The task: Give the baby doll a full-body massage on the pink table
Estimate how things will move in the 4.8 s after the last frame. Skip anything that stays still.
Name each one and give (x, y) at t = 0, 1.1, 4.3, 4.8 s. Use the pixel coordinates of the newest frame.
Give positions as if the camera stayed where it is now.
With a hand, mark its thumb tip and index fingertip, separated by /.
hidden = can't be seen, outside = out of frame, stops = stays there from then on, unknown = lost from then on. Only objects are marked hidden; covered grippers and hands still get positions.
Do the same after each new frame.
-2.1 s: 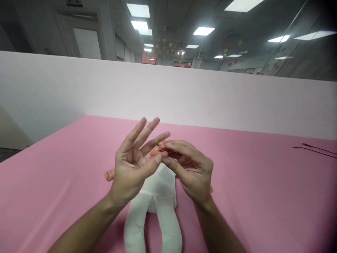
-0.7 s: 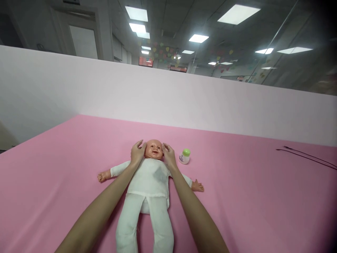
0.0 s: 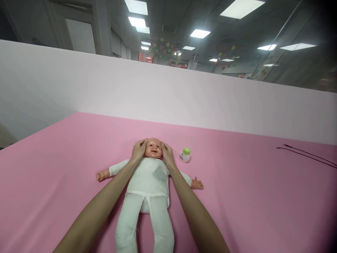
left hand: (149, 139)/(151, 141) (142, 169)/(131, 176) (148, 156)/(147, 159) unknown
right hand: (162, 142)/(158, 143) (161, 172)/(169, 186) unknown

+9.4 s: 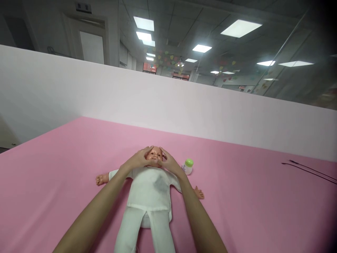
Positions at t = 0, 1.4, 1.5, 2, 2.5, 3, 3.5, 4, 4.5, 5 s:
left hand: (155, 160)/(154, 147) (148, 162)/(152, 149) (149, 162)/(150, 149) (139, 179)/(138, 166) (106, 179)/(107, 178) (139, 185)/(141, 181) (127, 170)/(125, 166) (134, 187)/(141, 187) (126, 170)/(125, 166) (131, 178)/(135, 175)
right hand: (156, 159)/(157, 148) (162, 161)/(161, 149) (161, 160)/(161, 149) (166, 179)/(166, 178) (192, 192)/(200, 199) (165, 194)/(162, 190) (188, 176)/(185, 180) (165, 200)/(156, 195) (178, 181)/(180, 176) (169, 191)/(165, 182)

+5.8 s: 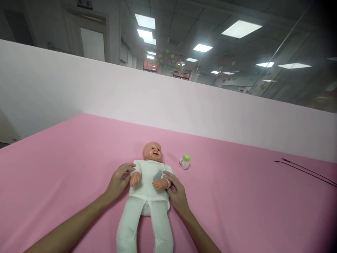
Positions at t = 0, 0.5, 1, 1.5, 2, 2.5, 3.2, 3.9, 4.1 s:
left hand: (130, 173)/(135, 170) (127, 166)/(128, 163) (130, 171)/(135, 166) (130, 171)/(136, 168) (125, 162)/(126, 162) (130, 174)/(140, 173) (132, 173)/(138, 170) (126, 162)/(127, 162) (130, 172)/(137, 170)
right hand: (167, 186)/(163, 176) (176, 174)/(178, 172) (167, 181)/(168, 173) (169, 181)/(167, 173) (177, 173)/(178, 175) (166, 184)/(163, 178) (167, 182)/(166, 174) (177, 173)/(178, 174) (167, 183)/(165, 177)

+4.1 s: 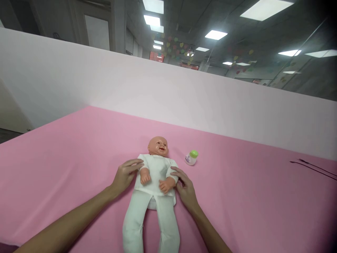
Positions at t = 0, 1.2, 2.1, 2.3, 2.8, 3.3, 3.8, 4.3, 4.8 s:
left hand: (136, 167)/(143, 164) (135, 162)/(138, 158) (135, 164)/(139, 160) (133, 157)/(132, 156) (135, 170)/(143, 166) (132, 157)/(132, 157) (136, 168)/(143, 164) (134, 161)/(135, 158) (135, 161)/(136, 160)
right hand: (174, 179)/(172, 174) (176, 177)/(177, 169) (176, 176)/(177, 170) (187, 170)/(188, 171) (172, 183)/(171, 177) (186, 171)/(187, 170) (172, 182)/(171, 175) (181, 173)/(181, 170) (180, 174)/(182, 170)

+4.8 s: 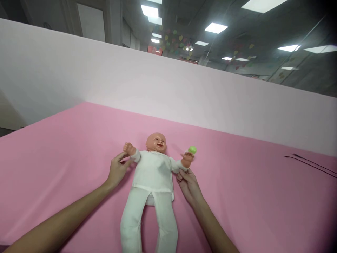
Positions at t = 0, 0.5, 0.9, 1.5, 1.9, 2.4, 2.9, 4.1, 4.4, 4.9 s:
left hand: (133, 158)/(134, 156) (135, 162)/(138, 159) (129, 154)/(122, 143) (119, 150)/(116, 148) (172, 153)/(173, 147) (190, 142)/(192, 147) unknown
right hand: (179, 170)/(180, 166) (172, 176)/(173, 170) (180, 167)/(181, 164) (195, 166)/(199, 164) (199, 160)/(201, 152) (189, 160)/(192, 149) (158, 176)/(166, 152) (192, 171)/(197, 173) (186, 177)/(187, 171) (175, 172)/(174, 168)

